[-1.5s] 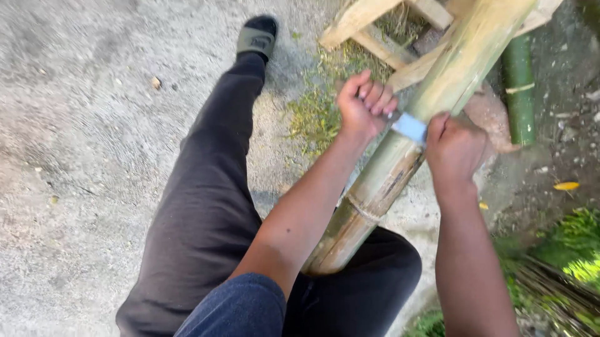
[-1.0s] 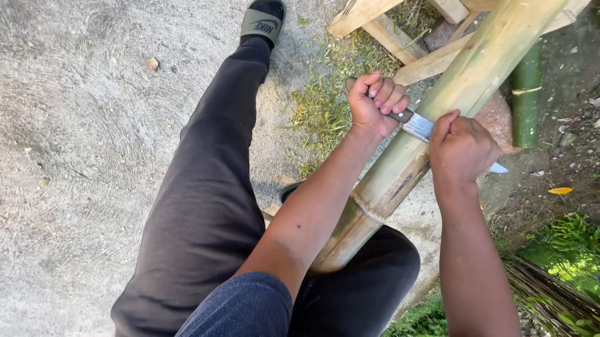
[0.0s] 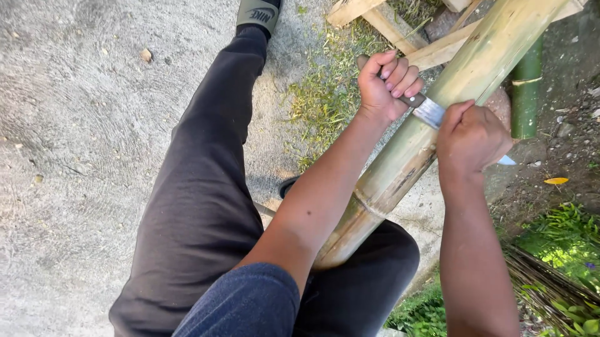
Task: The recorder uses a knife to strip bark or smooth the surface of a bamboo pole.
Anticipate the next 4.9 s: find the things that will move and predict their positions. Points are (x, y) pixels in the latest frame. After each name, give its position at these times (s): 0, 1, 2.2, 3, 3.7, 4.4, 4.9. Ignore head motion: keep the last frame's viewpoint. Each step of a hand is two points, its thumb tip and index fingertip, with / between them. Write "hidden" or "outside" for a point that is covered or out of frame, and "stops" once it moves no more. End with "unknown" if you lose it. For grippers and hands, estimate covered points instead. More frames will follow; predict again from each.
knife with a dark wooden handle: (431, 112) (425, 134) (379, 190) (420, 133) (415, 133) (396, 149) (374, 193)
left hand: (389, 53)/(380, 81) (389, 66)/(377, 92) (339, 136)/(332, 156) (381, 73)/(370, 97) (376, 70)/(366, 96) (350, 97)/(342, 120) (331, 145)/(323, 164)
right hand: (473, 106)/(462, 127) (463, 128)/(451, 150) (410, 180)/(405, 201) (462, 131)/(454, 152) (453, 129)/(447, 150) (434, 143)/(427, 163) (406, 184)/(404, 203)

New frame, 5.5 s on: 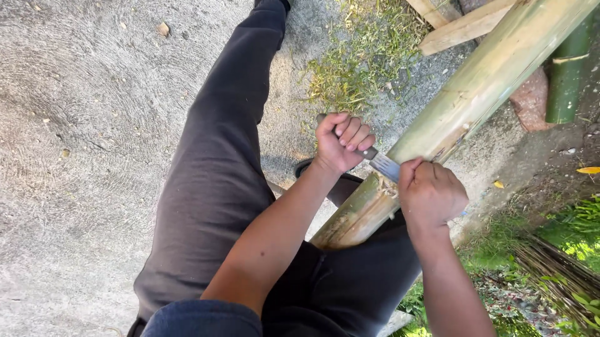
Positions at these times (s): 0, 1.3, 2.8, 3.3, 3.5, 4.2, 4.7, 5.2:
knife with a dark wooden handle: (387, 168) (385, 167) (453, 121) (411, 166) (405, 178) (470, 102) (428, 150) (419, 160)
left hand: (347, 112)/(337, 134) (343, 109)/(335, 131) (432, 60)/(410, 87) (382, 117)/(367, 138) (371, 133)/(359, 151) (446, 28)/(423, 60) (400, 92)/(383, 115) (385, 106)/(370, 129)
right hand: (421, 155)/(420, 176) (413, 154)/(419, 177) (497, 114)/(486, 141) (447, 162)/(441, 183) (441, 170)/(435, 191) (521, 99)/(503, 122) (470, 143)/(460, 168) (461, 155)/(449, 178)

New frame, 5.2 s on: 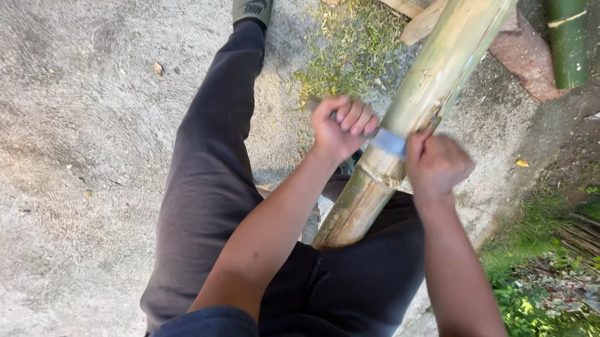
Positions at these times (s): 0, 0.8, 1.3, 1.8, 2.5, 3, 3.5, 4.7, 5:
knife with a dark wooden handle: (389, 141) (402, 119) (393, 137) (418, 100) (412, 99) (384, 153) (374, 157) (374, 170) (377, 157)
left hand: (342, 97)/(336, 121) (354, 69)/(346, 95) (347, 89)/(338, 114) (369, 45)/(360, 73) (367, 43)/(358, 71) (339, 109)/(332, 132) (324, 114)/(319, 137) (339, 122)/(330, 143) (332, 110)/(325, 133)
right hand: (431, 129)/(426, 155) (446, 107)/(440, 132) (434, 122)/(432, 150) (472, 93)/(462, 116) (461, 94)/(454, 115) (428, 142)/(425, 167) (408, 141)/(409, 167) (407, 167)/(406, 187) (414, 142)/(415, 162)

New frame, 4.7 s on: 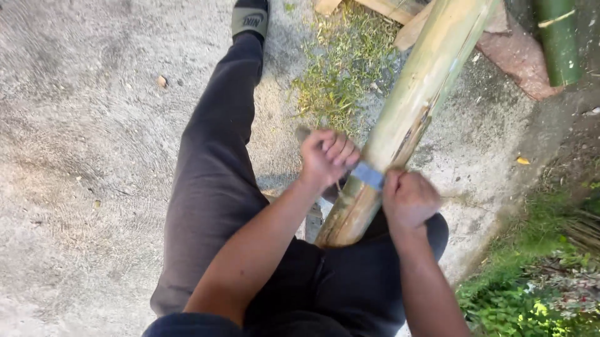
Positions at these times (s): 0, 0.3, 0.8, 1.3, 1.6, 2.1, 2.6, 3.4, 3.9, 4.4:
knife with a dark wooden handle: (367, 174) (370, 161) (373, 156) (378, 144) (371, 156) (365, 160) (360, 170) (368, 162) (359, 177) (393, 127)
left hand: (332, 129)/(324, 149) (326, 117)/(319, 139) (323, 116)/(320, 137) (332, 104)/(327, 126) (322, 120)/(319, 141) (318, 130)/(315, 149) (309, 131)/(308, 150) (321, 115)/(317, 135) (317, 134)/(313, 153) (352, 73)/(344, 97)
right hand: (401, 170)/(400, 190) (406, 146)/(407, 165) (402, 142)/(402, 157) (407, 131)/(408, 148) (391, 143)/(395, 156) (396, 139)/(398, 156) (382, 155)/(387, 167) (386, 143)/(389, 157) (386, 155)/(390, 170) (427, 109)/(427, 136)

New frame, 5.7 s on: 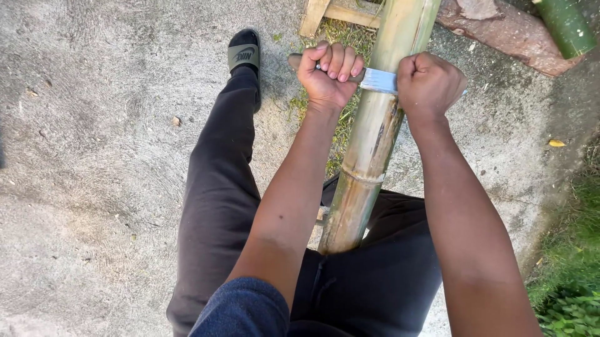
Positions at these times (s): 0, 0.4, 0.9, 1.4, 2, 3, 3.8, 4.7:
knife with a dark wooden handle: (379, 81) (375, 105) (368, 145) (365, 171) (384, 107) (384, 99) (393, 79) (386, 97)
left hand: (322, 45)/(321, 69) (321, 71)/(321, 92) (317, 114)/(317, 132) (315, 143)/(315, 159) (331, 69)/(328, 93) (336, 56)/(332, 82) (341, 35)/(337, 62) (340, 56)/(335, 82)
right hand: (414, 60)/(410, 74) (408, 84)/(408, 100) (403, 124)/(405, 145) (396, 149)/(399, 165) (420, 83)/(421, 107) (424, 79)/(420, 102) (435, 59)/(432, 85) (426, 79)/(421, 99)

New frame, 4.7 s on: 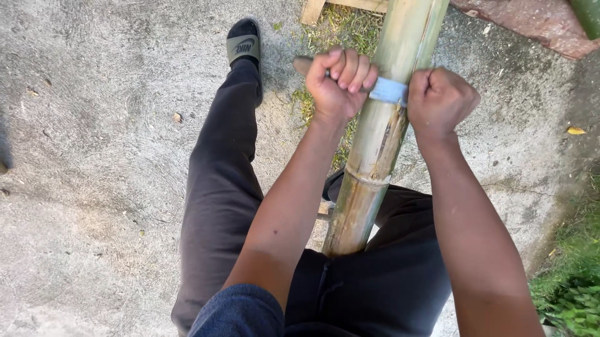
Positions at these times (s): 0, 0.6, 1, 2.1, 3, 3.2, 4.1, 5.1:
knife with a dark wooden handle: (387, 91) (387, 74) (379, 118) (388, 77) (372, 125) (381, 94) (372, 113) (367, 122)
left hand: (335, 49)/(331, 77) (327, 34)/(327, 62) (323, 82)/(323, 105) (331, 38)/(329, 63) (316, 97)/(316, 117) (327, 59)/(323, 85) (316, 79)/(316, 101) (314, 94)/(314, 115)
right hand: (431, 69)/(426, 91) (431, 49)/(427, 72) (419, 96)/(416, 116) (432, 51)/(428, 80) (411, 102)/(412, 124) (423, 73)/(420, 100) (410, 89)/(408, 113) (400, 105)/(403, 125)

